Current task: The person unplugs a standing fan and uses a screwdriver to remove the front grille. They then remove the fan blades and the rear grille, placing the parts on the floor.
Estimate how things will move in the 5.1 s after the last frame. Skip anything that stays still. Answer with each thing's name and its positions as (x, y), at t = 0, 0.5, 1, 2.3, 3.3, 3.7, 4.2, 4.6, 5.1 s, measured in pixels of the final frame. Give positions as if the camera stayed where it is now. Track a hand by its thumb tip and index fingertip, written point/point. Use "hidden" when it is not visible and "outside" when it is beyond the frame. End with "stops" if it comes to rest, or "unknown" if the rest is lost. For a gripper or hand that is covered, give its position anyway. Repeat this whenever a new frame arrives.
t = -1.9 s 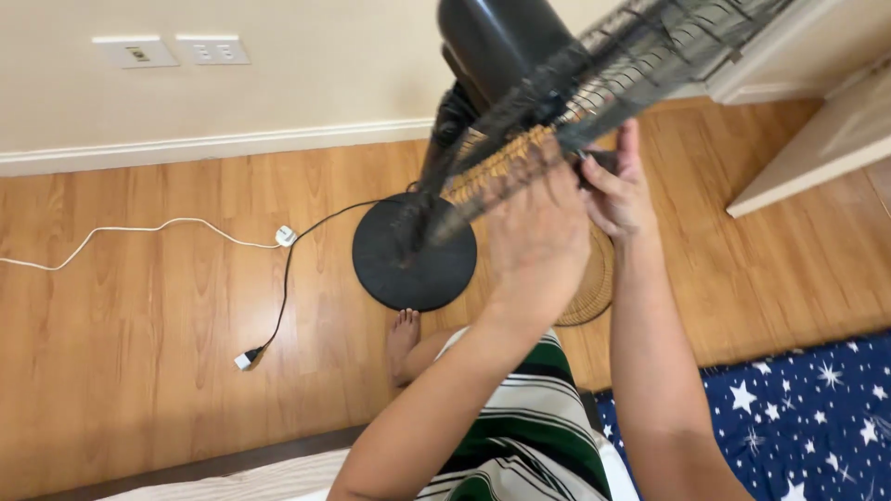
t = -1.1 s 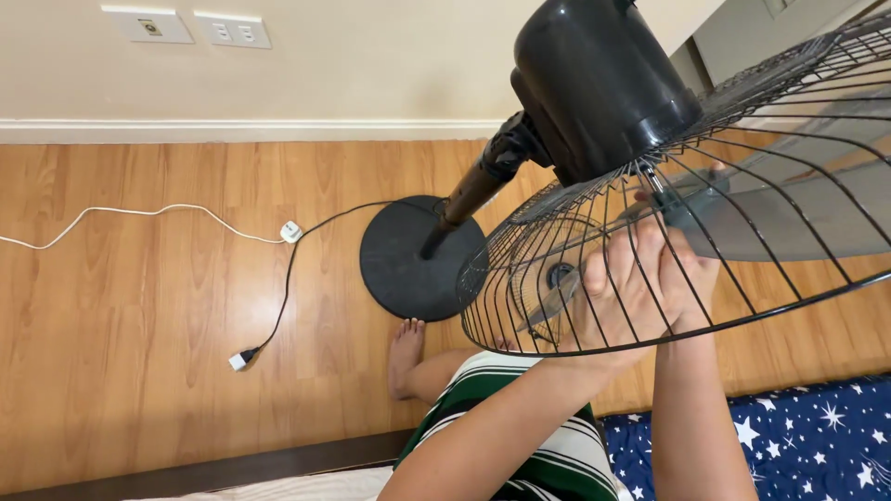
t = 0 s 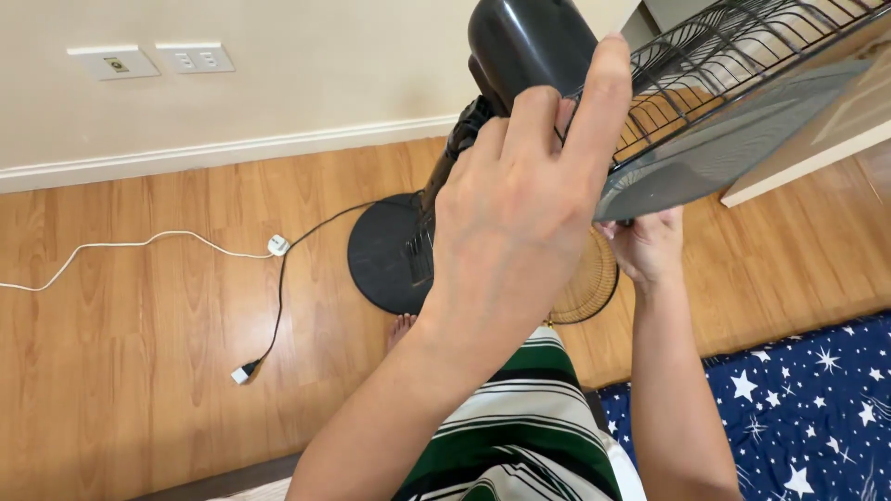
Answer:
translucent gray fan blade assembly: (633, 188) (695, 270) (717, 266) (562, 280) (586, 270) stops
black standing fan with rear grille: (543, 81) (555, 88) (562, 82) stops
left hand: (551, 141)/(609, 55) (557, 86)/(585, 16) (582, 170)/(567, 115) (516, 407)/(508, 364) (525, 357)/(506, 315) (526, 354)/(506, 322) (530, 354)/(514, 316) (539, 348)/(519, 317) (591, 118)/(596, 122)
right hand: (628, 186)/(626, 179) (709, 264)/(696, 241) (715, 264)/(710, 244) (569, 281)/(574, 282) (564, 153)/(592, 119) (592, 151)/(584, 157) (606, 128)/(628, 115) (628, 104)/(633, 104) (683, 134)/(683, 135)

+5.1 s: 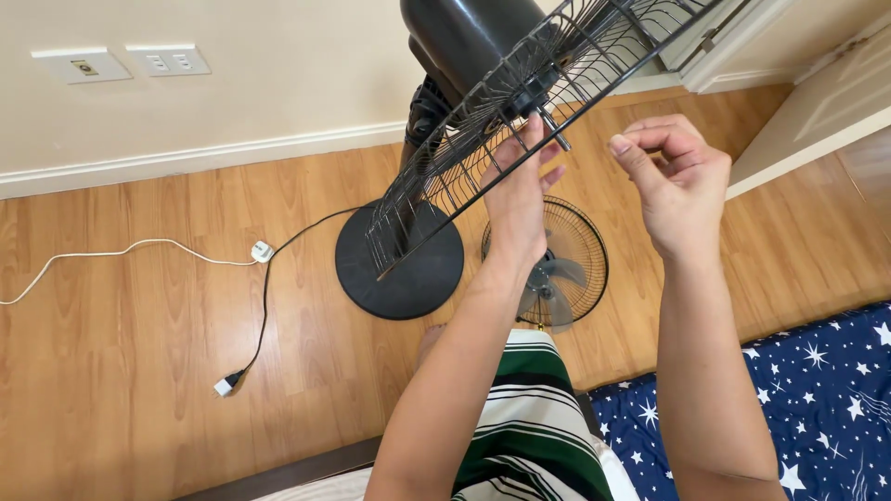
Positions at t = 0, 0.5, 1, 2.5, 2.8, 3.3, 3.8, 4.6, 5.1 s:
left hand: (531, 127)/(541, 130) (525, 123)/(528, 120) (534, 139)/(538, 141) (523, 129)/(523, 125) (513, 139)/(516, 139) (526, 138)/(539, 143) (536, 159)/(536, 164) (529, 152)/(522, 154) (547, 148)/(537, 122)
right hand: (618, 142)/(620, 144) (601, 131)/(595, 136) (580, 105)/(575, 110) (598, 129)/(600, 129) (583, 144)/(591, 147) (540, 215)/(536, 215) (543, 109)/(556, 104) (575, 114)/(577, 116) (589, 152)/(593, 155)

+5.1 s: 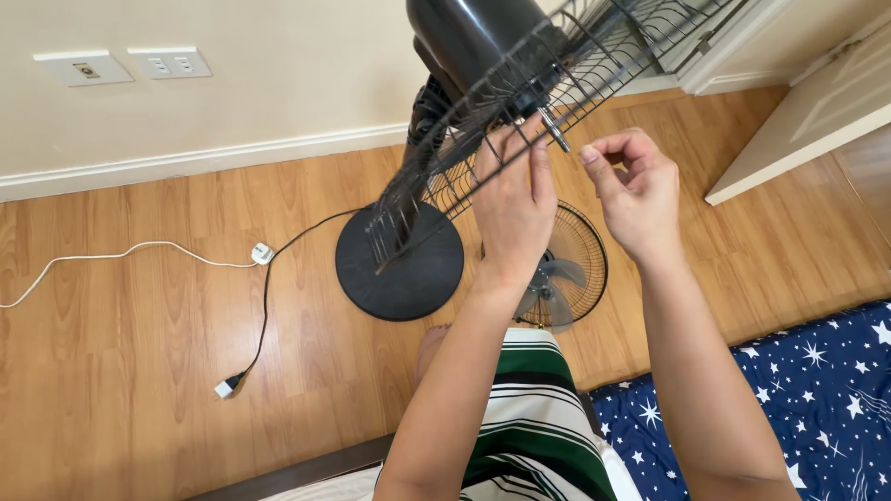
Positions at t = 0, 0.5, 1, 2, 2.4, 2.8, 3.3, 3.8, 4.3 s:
left hand: (545, 147)/(535, 122) (530, 143)/(535, 151) (568, 159)/(562, 168) (523, 134)/(513, 138) (539, 162)/(527, 170) (506, 263)/(493, 269) (382, 300)/(371, 304) (304, 277)/(278, 289) (511, 197)/(506, 187)
right hand: (587, 151)/(590, 154) (573, 196)/(580, 193) (580, 109)/(582, 106) (603, 159)/(602, 162) (597, 151)/(584, 154) (616, 154)/(611, 163) (596, 181)/(594, 186) (600, 129)/(600, 162) (569, 131)/(564, 138)

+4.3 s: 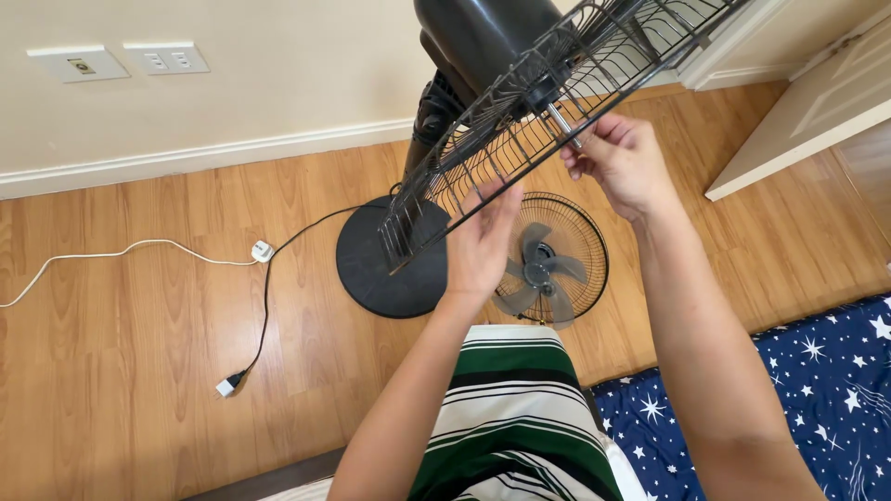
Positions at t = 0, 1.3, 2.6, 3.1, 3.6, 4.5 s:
left hand: (517, 196)/(511, 186) (533, 126)/(534, 121) (343, 300)/(357, 320) (461, 222)/(388, 136) (412, 174)/(402, 123) (440, 178)/(414, 124)
right hand: (575, 130)/(569, 137) (561, 94)/(556, 102) (577, 107)/(591, 107) (521, 108)/(563, 84) stops

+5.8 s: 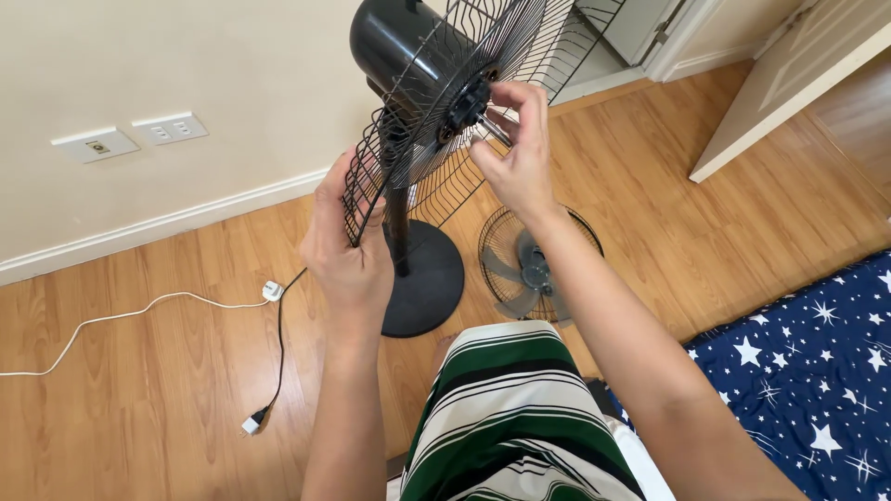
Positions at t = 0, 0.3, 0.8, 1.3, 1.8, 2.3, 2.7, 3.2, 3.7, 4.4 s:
right hand: (478, 135)/(498, 92) (475, 108)/(481, 109) (469, 135)/(493, 92) (477, 100)/(467, 110) (490, 105)/(494, 106) (466, 127)/(490, 93) (476, 101)/(488, 99) (498, 95)/(487, 109) (465, 127)/(508, 85) (473, 137)/(492, 102)

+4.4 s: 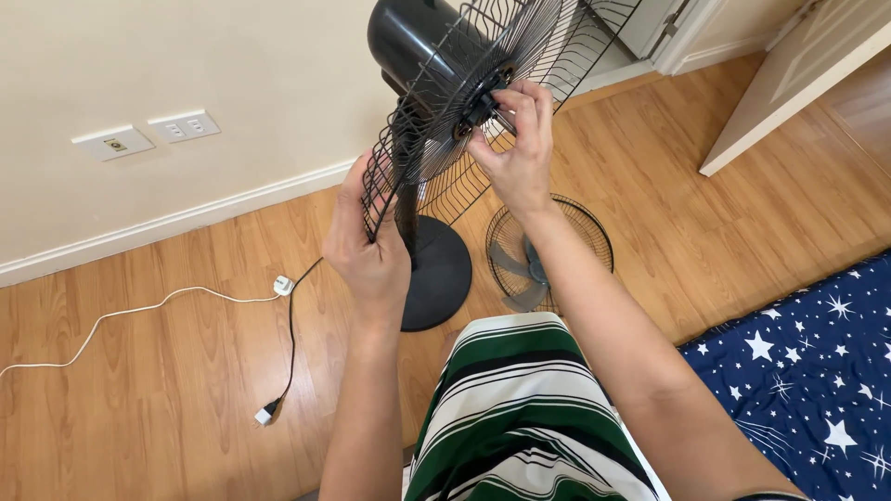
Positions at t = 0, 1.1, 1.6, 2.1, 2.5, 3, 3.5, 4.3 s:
right hand: (481, 130)/(499, 94) (492, 89)/(496, 101) (472, 127)/(512, 83) (478, 106)/(489, 102) (495, 119)/(520, 85) (479, 113)/(504, 93) (509, 88)/(495, 111) (483, 122)/(521, 96)

